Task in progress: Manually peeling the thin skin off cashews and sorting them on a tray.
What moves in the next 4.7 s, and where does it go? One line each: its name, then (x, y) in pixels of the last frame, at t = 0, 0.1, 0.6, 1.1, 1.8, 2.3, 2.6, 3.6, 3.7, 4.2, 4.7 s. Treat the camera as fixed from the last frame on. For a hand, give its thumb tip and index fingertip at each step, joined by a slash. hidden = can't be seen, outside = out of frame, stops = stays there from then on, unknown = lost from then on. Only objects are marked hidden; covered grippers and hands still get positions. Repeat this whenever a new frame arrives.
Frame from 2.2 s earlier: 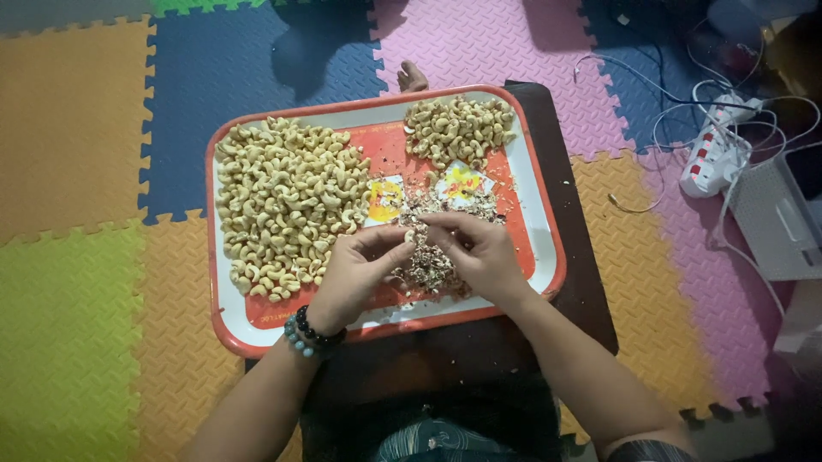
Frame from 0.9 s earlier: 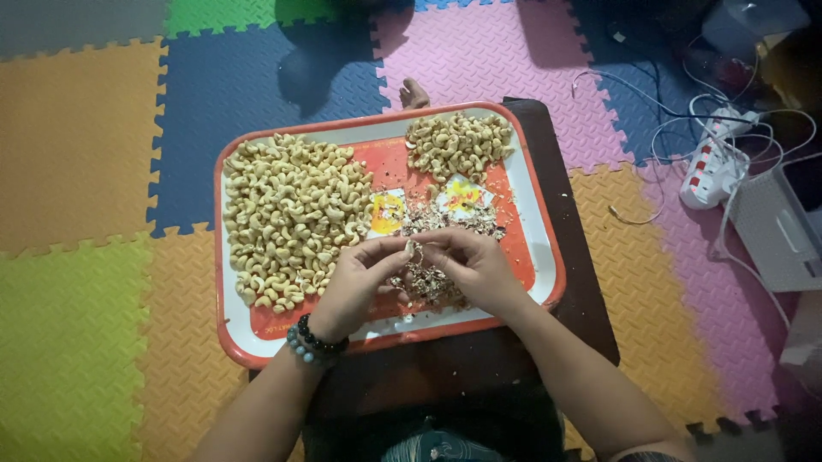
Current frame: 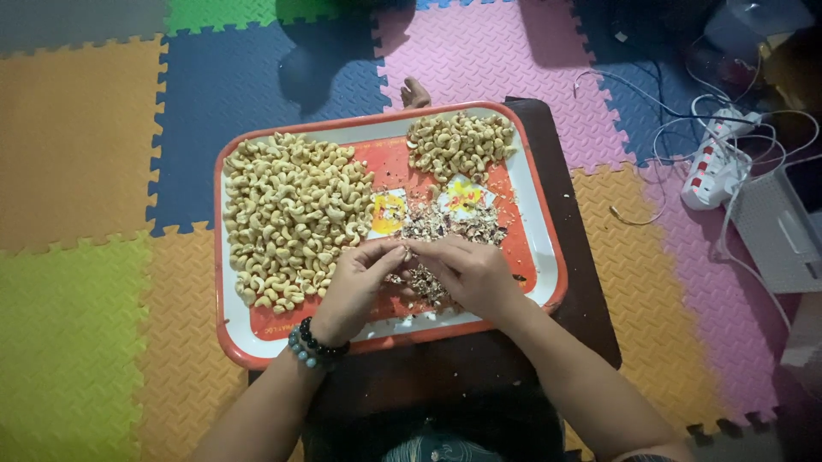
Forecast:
small thin dark peeling knife: (462, 261) (462, 257) (460, 263) (465, 259) (490, 241) (461, 252) stops
cashew nut: hidden hidden hidden hidden (430, 190) (416, 239) (413, 238) (413, 237) (413, 237) (413, 241) (413, 244)
left hand: (406, 250)/(416, 247) (406, 247)/(417, 247) (403, 247)/(417, 246) (359, 218)/(361, 209) (425, 196)/(431, 183) (414, 251)/(417, 231) (411, 249)/(416, 234) (416, 251)/(415, 233) (416, 252)/(412, 231) (421, 258)/(411, 240) (419, 258)/(410, 241)
right hand: (422, 256)/(410, 246) (425, 251)/(409, 243) (425, 253)/(413, 243) (436, 245)/(424, 239) (455, 226)/(443, 209) (437, 246)/(423, 228) (430, 250)/(416, 230) (434, 245)/(423, 223) (432, 248)/(421, 226) stops

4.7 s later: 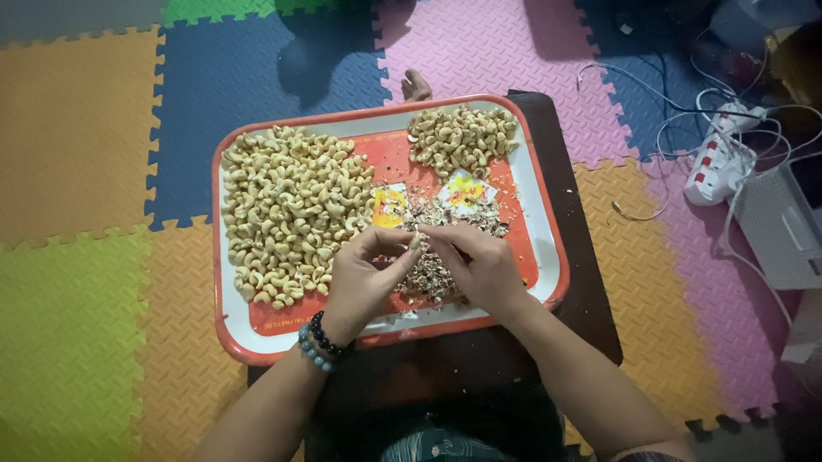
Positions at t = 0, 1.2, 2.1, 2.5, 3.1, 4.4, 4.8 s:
small thin dark peeling knife: (465, 255) (476, 254) (489, 249) (466, 243) (457, 252) (460, 257) (464, 257)
left hand: (421, 255)/(412, 238) (325, 198)/(319, 185) (418, 201)/(423, 190) (418, 253)/(409, 224) (412, 252)/(405, 225) (418, 256)/(410, 235) (418, 257)/(410, 239)
right hand: (433, 239)/(421, 228) (436, 238)/(423, 231) (445, 242)/(440, 231) (445, 232)/(427, 218) (428, 253)/(417, 229) (428, 250)/(417, 233) (426, 249)/(412, 234)

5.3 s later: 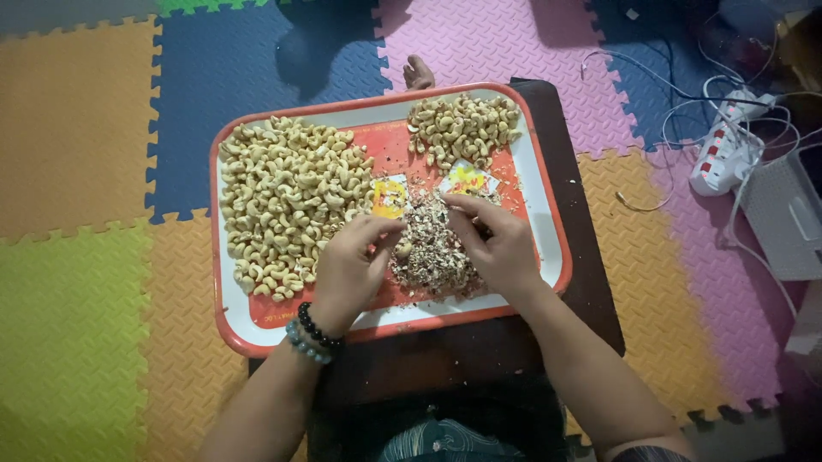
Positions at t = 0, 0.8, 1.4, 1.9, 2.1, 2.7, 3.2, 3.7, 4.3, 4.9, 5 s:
small thin dark peeling knife: (479, 226) (461, 245) (461, 244) (460, 244) (460, 244) (474, 246) (476, 240) (481, 228) (471, 231) (466, 238) (467, 238)
cashew nut: (403, 249) (412, 229) (411, 227) (412, 231) hidden hidden hidden hidden hidden hidden hidden
cashew nut: hidden hidden hidden hidden hidden hidden hidden (433, 201) (420, 219) stops
left hand: (398, 236)/(406, 229) (406, 238)/(411, 218) (404, 231)/(408, 225) (408, 236)/(410, 233) (401, 235)/(398, 225) (408, 160)/(409, 165) (414, 154)/(407, 146) (425, 207)/(431, 195) (413, 219)/(418, 210) (412, 219)/(414, 216) (415, 220)/(416, 218)
right hand: (456, 213)/(445, 197) (428, 236)/(416, 222) (432, 236)/(420, 221) (430, 235)/(419, 227) (430, 237)/(421, 228) (436, 238)/(427, 232) (446, 227)/(436, 218) (453, 213)/(444, 195) (449, 223)/(436, 199) (440, 230)/(430, 208) (441, 230)/(428, 210)

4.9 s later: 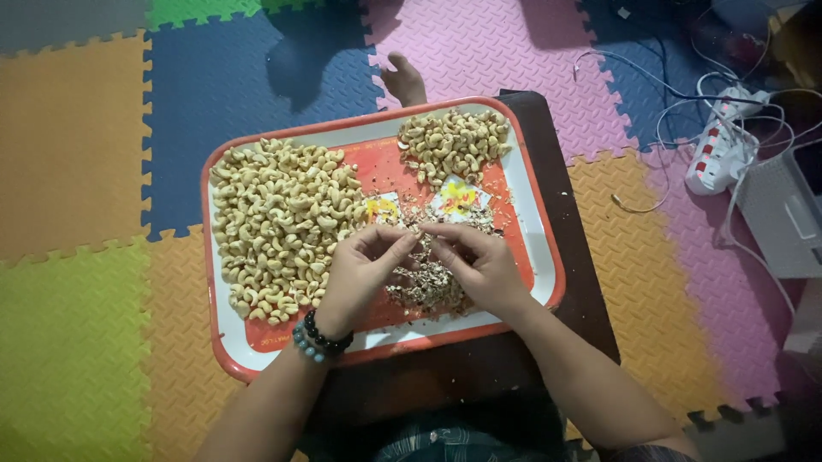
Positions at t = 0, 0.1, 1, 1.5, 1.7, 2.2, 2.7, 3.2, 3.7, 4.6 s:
small thin dark peeling knife: (461, 250) (462, 250) (470, 254) (477, 250) (478, 248) (475, 229) (461, 250) (460, 253) (464, 239) (456, 254)
cashew nut: hidden hidden hidden hidden hidden (422, 201) (423, 237) (421, 240) (415, 230) (408, 232)
left hand: (408, 233)/(409, 229) (410, 234)/(412, 231) (414, 243)/(409, 236) (342, 180)/(336, 163) (399, 182)/(400, 165) (417, 199)/(412, 196) (421, 246)/(419, 235) (415, 245)/(419, 244) (406, 236)/(410, 229) (410, 245)/(405, 220)
right hand: (435, 244)/(424, 222) (435, 243)/(423, 224) (432, 238)/(417, 226) (438, 228)/(429, 219) (439, 229)/(432, 220) (438, 230)/(444, 203) (426, 236)/(425, 234) (426, 242)/(426, 244) (434, 231)/(431, 216) (426, 247)/(414, 229)

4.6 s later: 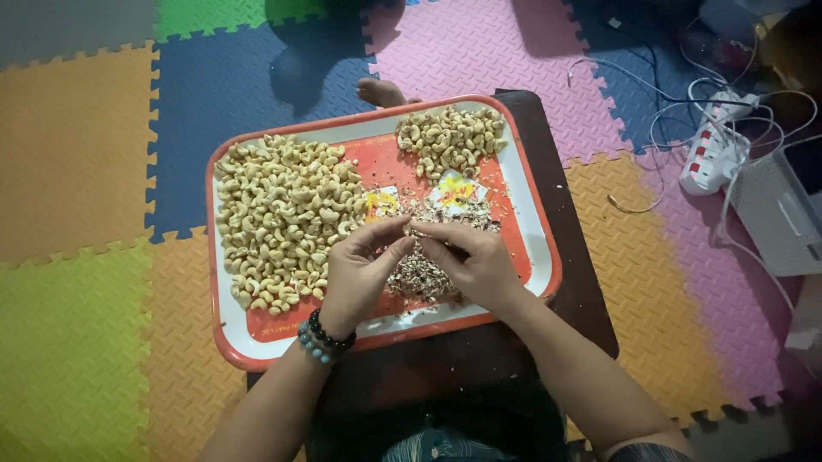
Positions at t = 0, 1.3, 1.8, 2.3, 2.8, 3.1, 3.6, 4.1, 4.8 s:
left hand: (410, 241)/(405, 217) (416, 245)/(414, 227) (405, 241)/(405, 226) (408, 242)/(408, 228) (413, 246)/(412, 230) (405, 236)/(410, 221) (396, 231)/(403, 219) (407, 239)/(403, 219) (409, 241)/(407, 223)

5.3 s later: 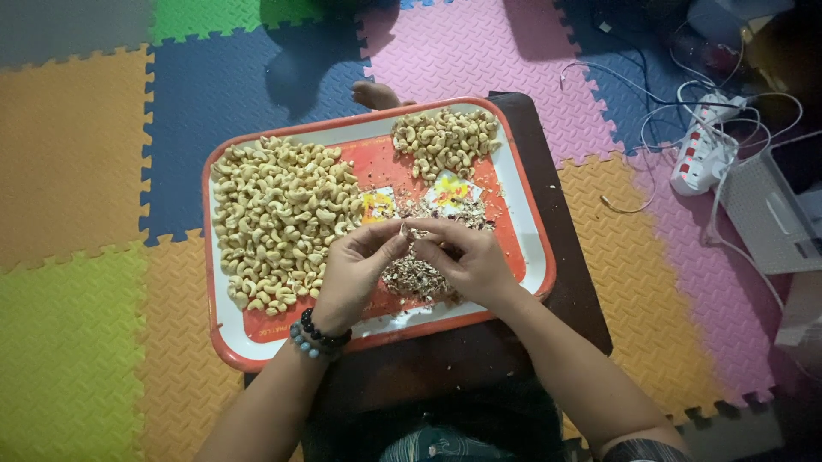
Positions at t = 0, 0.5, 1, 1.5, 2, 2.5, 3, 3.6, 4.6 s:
small thin dark peeling knife: (450, 249) (453, 253) (451, 252) (453, 248) (457, 254) (462, 250) (466, 223) (446, 246) (458, 248)
cashew nut: (405, 228) (407, 237) (410, 244) (406, 232) (409, 245) hidden hidden hidden hidden
cashew nut: hidden hidden hidden hidden hidden hidden (405, 164) (407, 231) (405, 235)
left hand: (405, 239)/(405, 224) (406, 243)/(409, 234) (408, 248)/(415, 242) (401, 236)/(407, 229) (405, 248)/(410, 246) (375, 158)/(383, 148) (404, 172)/(401, 162) (404, 239)/(407, 222) (400, 245)/(408, 230)
right hand: (419, 244)/(410, 221) (418, 245)/(409, 230) (416, 248)/(418, 241) (422, 242)/(414, 220) (421, 242)/(414, 237) (420, 245)/(413, 238) (445, 217)/(440, 187) (421, 237)/(406, 219) (418, 245)/(404, 229)

